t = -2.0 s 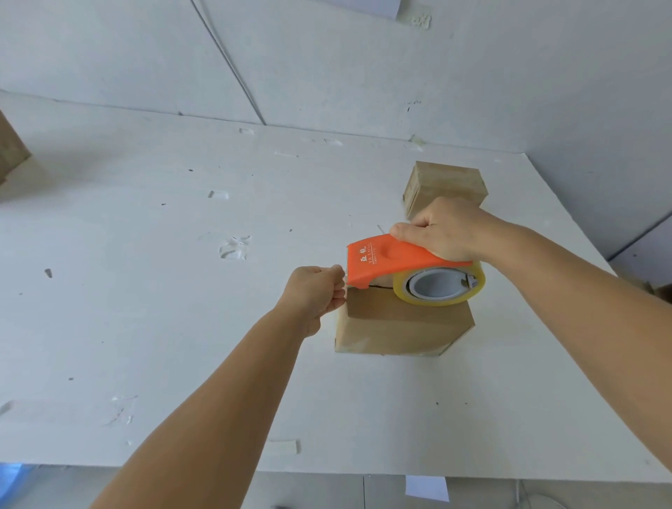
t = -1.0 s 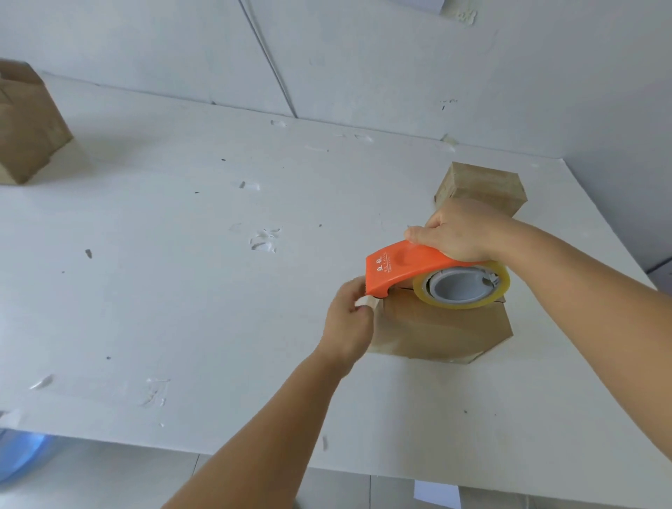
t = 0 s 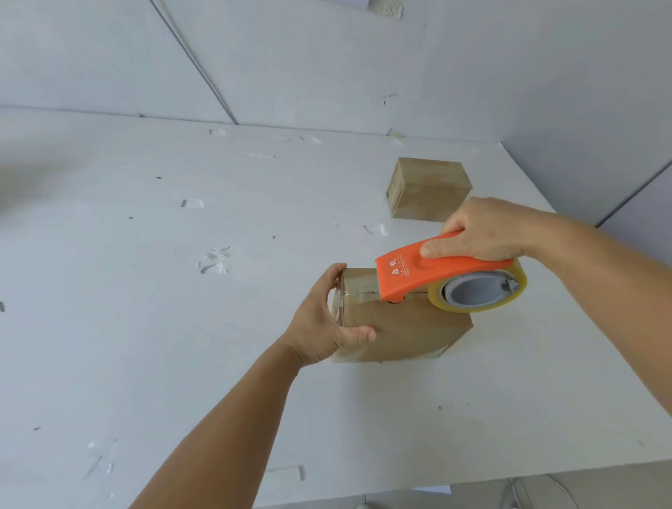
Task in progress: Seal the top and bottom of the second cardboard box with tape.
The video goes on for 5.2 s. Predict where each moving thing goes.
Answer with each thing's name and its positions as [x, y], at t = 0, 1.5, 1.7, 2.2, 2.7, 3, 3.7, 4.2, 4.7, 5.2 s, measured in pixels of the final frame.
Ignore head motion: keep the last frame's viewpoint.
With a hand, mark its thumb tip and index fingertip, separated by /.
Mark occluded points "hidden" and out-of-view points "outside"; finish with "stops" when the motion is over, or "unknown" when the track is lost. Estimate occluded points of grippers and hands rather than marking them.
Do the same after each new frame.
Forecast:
orange tape dispenser with tape roll: [452, 273] [528, 290] [547, 292] [559, 293] [525, 311] [537, 320] [523, 299] [534, 285] [520, 275] [499, 268]
small brown cardboard box: [399, 318] [396, 307] [398, 307] [399, 308] [390, 305] [387, 306] [382, 300] [381, 296] [385, 301] [392, 307]
left hand: [378, 335]/[347, 268] [464, 331]/[446, 261] [462, 331]/[453, 262] [461, 335]/[481, 294] [469, 334]/[465, 309] [467, 329]/[454, 330] [472, 326]/[444, 276] [464, 327]/[425, 267] [401, 299]/[381, 260] [409, 351]/[418, 283]
right hand: [414, 248]/[434, 261] [509, 270]/[520, 284] [530, 272]/[535, 284] [518, 281]/[552, 280] [500, 291]/[532, 292] [504, 297]/[541, 307] [511, 268]/[535, 295] [530, 251]/[543, 275] [511, 237]/[520, 261] [490, 236]/[491, 252]

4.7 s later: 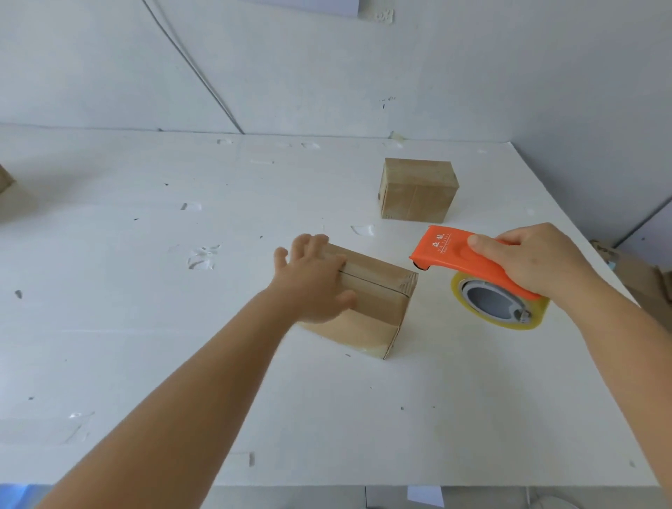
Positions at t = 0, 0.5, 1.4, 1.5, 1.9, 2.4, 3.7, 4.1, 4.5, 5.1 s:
orange tape dispenser with tape roll: [480, 273] [461, 267] [382, 200] [379, 199] [382, 210] [418, 212] [408, 228] [413, 232] [442, 238] [413, 257]
small brown cardboard box: [352, 298] [357, 304] [355, 301] [355, 301] [355, 301] [355, 301] [358, 302] [360, 305] stops
left hand: [358, 295]/[346, 257] [361, 346]/[378, 280] [324, 202]/[329, 211] [319, 198]/[321, 213] [297, 217]/[301, 227] [286, 231]/[292, 240] [317, 241]/[322, 236] [369, 242]/[355, 232] [365, 246]/[358, 223] [364, 247]/[370, 233]
right hand: [468, 234]/[483, 259] [448, 233]/[455, 249] [361, 170]/[362, 181] [356, 169]/[359, 179] [356, 185]/[368, 195] [394, 194]/[398, 198] [386, 209]/[392, 216] [390, 212]/[405, 223] [417, 218]/[438, 227] [403, 238]/[428, 243]

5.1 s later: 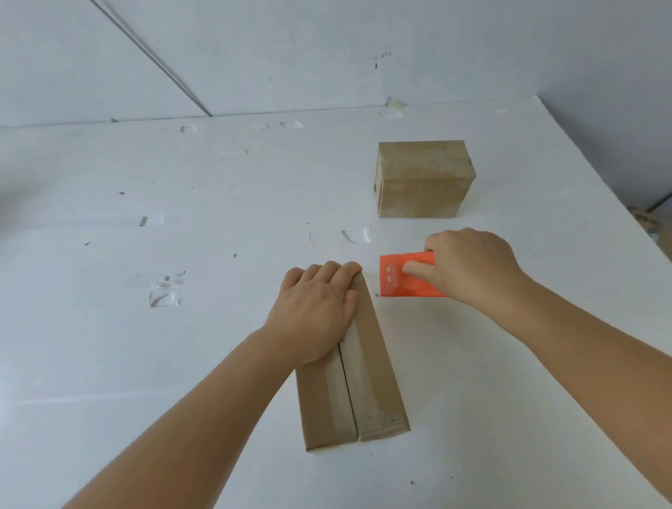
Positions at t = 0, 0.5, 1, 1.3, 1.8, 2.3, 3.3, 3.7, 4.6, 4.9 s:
orange tape dispenser with tape roll: [418, 276] [418, 295] [442, 309] [442, 309] [442, 309] [442, 309] [470, 328] [462, 400] [451, 335] [490, 328]
small brown cardboard box: [350, 362] [350, 362] [348, 366] [348, 363] [347, 366] [344, 365] [330, 332] stops
left hand: [352, 282]/[360, 258] [378, 284]/[348, 260] [348, 291]/[334, 262] [335, 296]/[301, 273] [336, 301]/[317, 261] [335, 304]/[278, 258] [329, 361]/[318, 304] [334, 442]/[356, 435] [275, 366]/[286, 396] [257, 364]/[265, 388]
right hand: [404, 260]/[436, 264] [409, 296]/[421, 273] [343, 282]/[347, 255] [340, 294]/[353, 266] [335, 295]/[339, 256] [357, 285]/[366, 286] [509, 343]/[508, 360] [496, 438]/[499, 460] [428, 324]/[455, 347] [463, 315]/[498, 335]

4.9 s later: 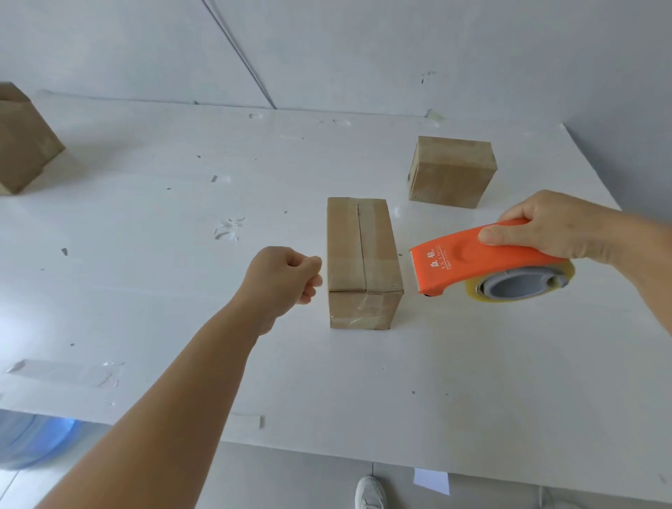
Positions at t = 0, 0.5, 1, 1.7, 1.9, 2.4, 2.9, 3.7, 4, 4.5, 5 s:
orange tape dispenser with tape roll: [491, 262] [480, 261] [467, 281] [468, 282] [466, 281] [483, 282] [488, 287] [488, 318] [481, 320] stops
left hand: [312, 260]/[317, 276] [309, 266]/[312, 280] [319, 279]/[324, 287] [336, 292]/[337, 281] [372, 297]/[365, 274] [392, 291]/[398, 251] [397, 294]/[412, 286] [396, 292]/[408, 256] [331, 290]/[333, 263] [311, 285]/[324, 268] [317, 300]/[325, 270]
right hand: [471, 230]/[496, 252] [459, 235]/[482, 252] [447, 257]/[468, 272] [446, 257]/[469, 276] [445, 256]/[470, 274] [476, 260]/[489, 276] [452, 273]/[503, 275] [434, 288]/[447, 268] [392, 293]/[393, 257] [394, 293]/[389, 272] [389, 299]/[386, 279]

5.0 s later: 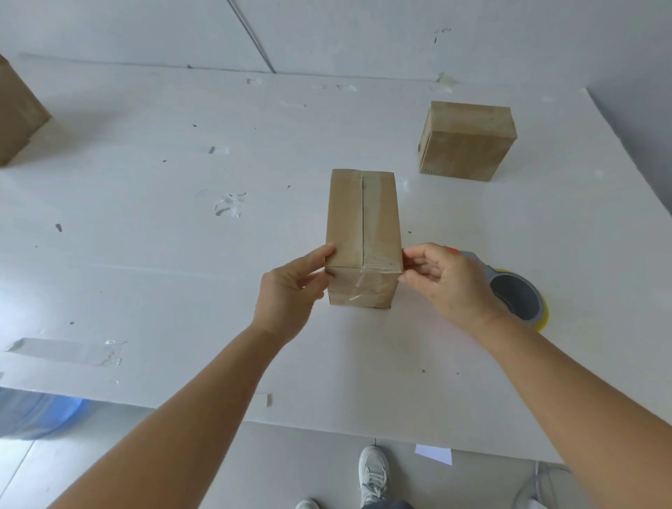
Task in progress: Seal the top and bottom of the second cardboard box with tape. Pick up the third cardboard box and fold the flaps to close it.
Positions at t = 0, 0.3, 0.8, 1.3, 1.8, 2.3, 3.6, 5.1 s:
small brown cardboard box: [363, 238] [363, 236] [365, 235] [365, 230] [372, 231] [366, 221] [397, 127] hidden
left hand: [325, 278]/[334, 246] [324, 266]/[323, 263] [341, 289]/[332, 255] [318, 259]/[331, 259] [339, 253]/[326, 262] [341, 223]/[324, 210] [380, 130]/[378, 132] outside
right hand: [401, 277]/[398, 255] [399, 272]/[398, 259] [394, 255]/[399, 265] [405, 261]/[399, 257] [399, 264]/[405, 265] [403, 229]/[416, 221] [414, 151]/[424, 126] outside

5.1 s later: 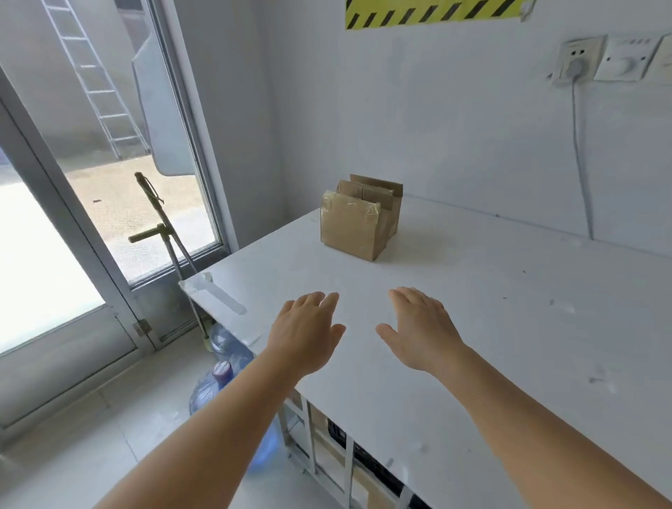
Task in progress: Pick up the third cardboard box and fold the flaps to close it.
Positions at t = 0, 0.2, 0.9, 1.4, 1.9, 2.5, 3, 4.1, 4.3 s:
small brown cardboard box: [354, 225] [354, 225] [376, 248] [387, 258] [462, 313] outside outside outside outside
left hand: [344, 316]/[337, 282] [327, 270]/[323, 245] [325, 216]/[318, 190] [328, 208]/[325, 212] [393, 252]/[385, 249] [622, 431]/[660, 389] outside outside outside
right hand: [379, 320]/[390, 292] [364, 274]/[376, 256] [361, 220]/[387, 205] [377, 224]/[384, 233] [456, 286]/[475, 293] outside outside outside outside

